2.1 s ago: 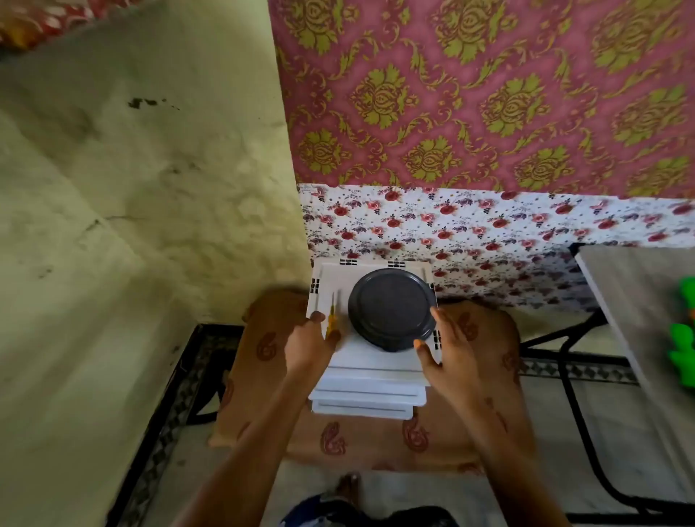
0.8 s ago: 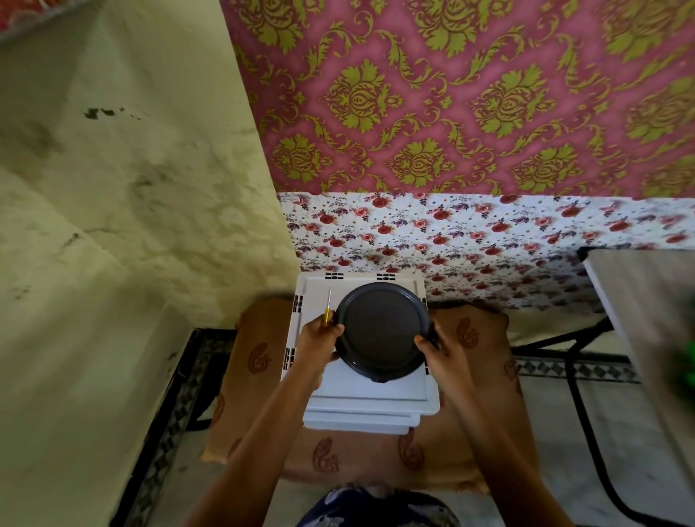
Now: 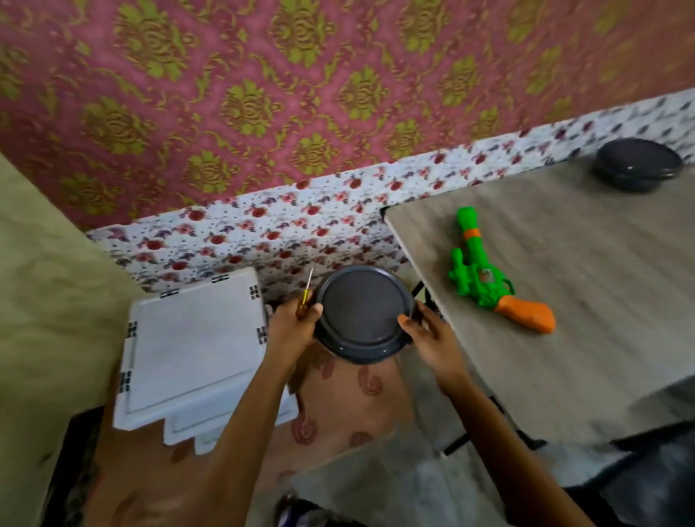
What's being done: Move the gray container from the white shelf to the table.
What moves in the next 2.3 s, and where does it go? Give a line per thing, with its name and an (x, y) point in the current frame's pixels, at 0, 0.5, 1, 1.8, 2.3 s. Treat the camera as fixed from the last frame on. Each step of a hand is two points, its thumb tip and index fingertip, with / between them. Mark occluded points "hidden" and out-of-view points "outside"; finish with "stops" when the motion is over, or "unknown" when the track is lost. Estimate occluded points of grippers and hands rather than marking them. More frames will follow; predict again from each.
small round gray lidded container: (362, 313) (545, 318) (549, 279) (619, 233) (662, 201)
yellow-handled screwdriver: (305, 296) (474, 298) (485, 264) (557, 235) (606, 199)
left hand: (322, 304)/(323, 303) (493, 308)/(479, 307) (501, 271)/(492, 265) (572, 241)/(568, 239) (610, 213)/(626, 205)
right hand: (399, 318)/(399, 305) (583, 325)/(576, 310) (587, 282)/(581, 272) (641, 231)/(626, 224) (671, 202)/(670, 191)

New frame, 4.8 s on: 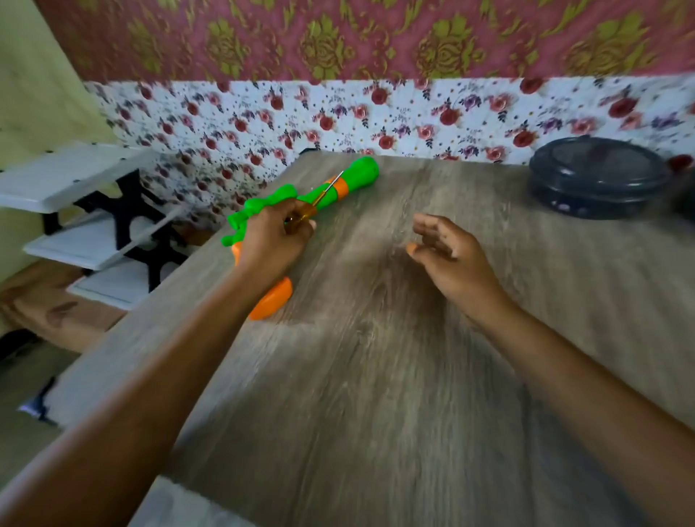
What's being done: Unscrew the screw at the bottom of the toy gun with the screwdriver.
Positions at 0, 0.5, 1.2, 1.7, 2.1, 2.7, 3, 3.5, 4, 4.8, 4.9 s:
yellow-handled screwdriver: (311, 206) (257, 234) (288, 214) (445, 302) (469, 286) (438, 330) (439, 289) (452, 221) (454, 237) (503, 319) (513, 326)
green and orange toy gun: (285, 209) (285, 209) (294, 224) (446, 320) (534, 343) (509, 336) (544, 298) (584, 213) (611, 209) (634, 218) (632, 216)
left hand: (309, 221)/(308, 210) (249, 263)/(251, 244) (269, 226)/(279, 210) (420, 319)/(427, 292) (450, 317)/(459, 291) (493, 368)/(446, 349) (495, 329)/(466, 307) (518, 260)/(494, 219) (450, 257)/(467, 235) (496, 309)/(479, 236) (504, 316)/(492, 237)
right hand: (405, 242)/(408, 215) (420, 324)/(429, 276) (409, 285)/(417, 251) (527, 376)/(536, 332) (571, 416)/(575, 381) (518, 368)/(515, 345) (510, 366)/(518, 319) (508, 342)/(502, 295) (527, 323)/(524, 281) (538, 328)/(530, 284) (537, 328)/(530, 283)

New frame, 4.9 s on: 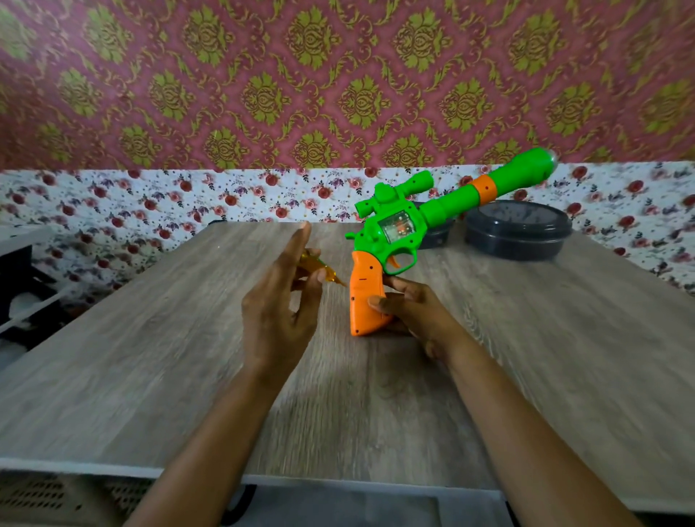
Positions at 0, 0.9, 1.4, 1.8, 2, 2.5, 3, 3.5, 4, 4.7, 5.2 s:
yellow-handled screwdriver: (321, 268) (328, 278) (331, 276) (336, 279) (341, 286) (340, 279) (329, 279) (327, 287) (330, 277) (327, 280) (328, 285)
left hand: (319, 266)/(298, 219) (330, 273)/(314, 236) (321, 269)/(315, 228) (325, 269)/(325, 242) (336, 274)/(341, 251) (326, 270)/(332, 245) (313, 263)/(321, 236) (328, 269)/(297, 266) (316, 265)/(312, 235) (308, 268)/(314, 233) (328, 274)/(310, 258)

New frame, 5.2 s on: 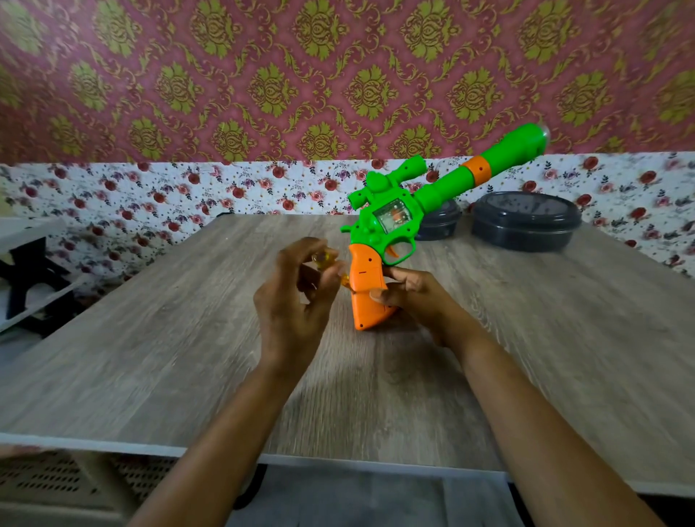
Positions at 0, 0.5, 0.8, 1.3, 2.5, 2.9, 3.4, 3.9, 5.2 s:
left hand: (337, 261)/(319, 244) (327, 262)/(337, 230) (339, 267)/(312, 258) (334, 264)/(328, 229) (337, 262)/(327, 241) (339, 263)/(325, 234) (339, 271)/(345, 255) (337, 263)/(329, 236) (341, 267)/(315, 246)

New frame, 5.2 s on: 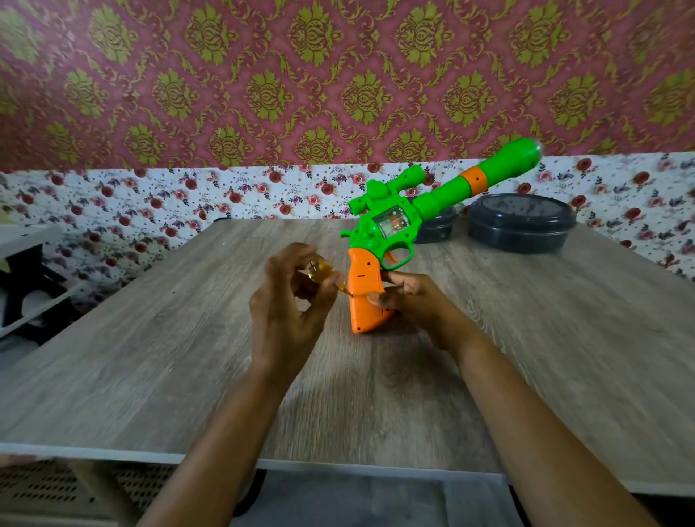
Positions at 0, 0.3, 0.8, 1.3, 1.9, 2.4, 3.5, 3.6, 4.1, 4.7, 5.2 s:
left hand: (336, 271)/(310, 250) (318, 264)/(322, 229) (343, 272)/(312, 258) (320, 264)/(315, 229) (319, 262)/(316, 227) (332, 269)/(296, 260) (309, 259)/(302, 223) (306, 258)/(291, 220) (328, 262)/(325, 249) (346, 279)/(334, 267) (309, 266)/(307, 220)

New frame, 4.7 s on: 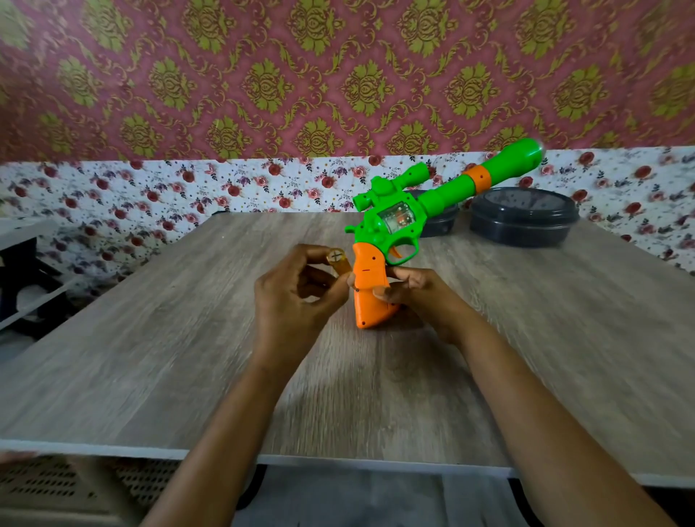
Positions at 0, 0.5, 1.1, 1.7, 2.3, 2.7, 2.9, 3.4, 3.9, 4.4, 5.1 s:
yellow-handled screwdriver: (341, 265) (328, 263) (332, 278) (330, 274) (335, 275) (336, 268) (338, 265) (267, 262) (308, 303) (306, 306) (295, 292)
green and orange toy gun: (399, 216) (399, 216) (401, 216) (403, 216) (403, 217) (403, 218) (403, 217) (393, 210) (295, 203) (274, 222) (420, 200)
left hand: (352, 272)/(341, 260) (315, 259)/(314, 211) (331, 256)/(326, 248) (338, 261)/(311, 255) (342, 263)/(312, 256) (324, 262)/(328, 230) (333, 260)/(322, 231) (287, 250)/(287, 260) (320, 279)/(333, 269) (324, 275)/(334, 267) (310, 268)/(322, 269)
right hand: (370, 292)/(364, 271) (374, 290)/(366, 270) (375, 291)/(366, 271) (375, 292)/(369, 271) (375, 290)/(367, 271) (375, 291)/(367, 271) (374, 292)/(367, 270) (371, 292)/(366, 262) (336, 268)/(325, 243) (329, 265)/(317, 240) (385, 263)/(386, 248)

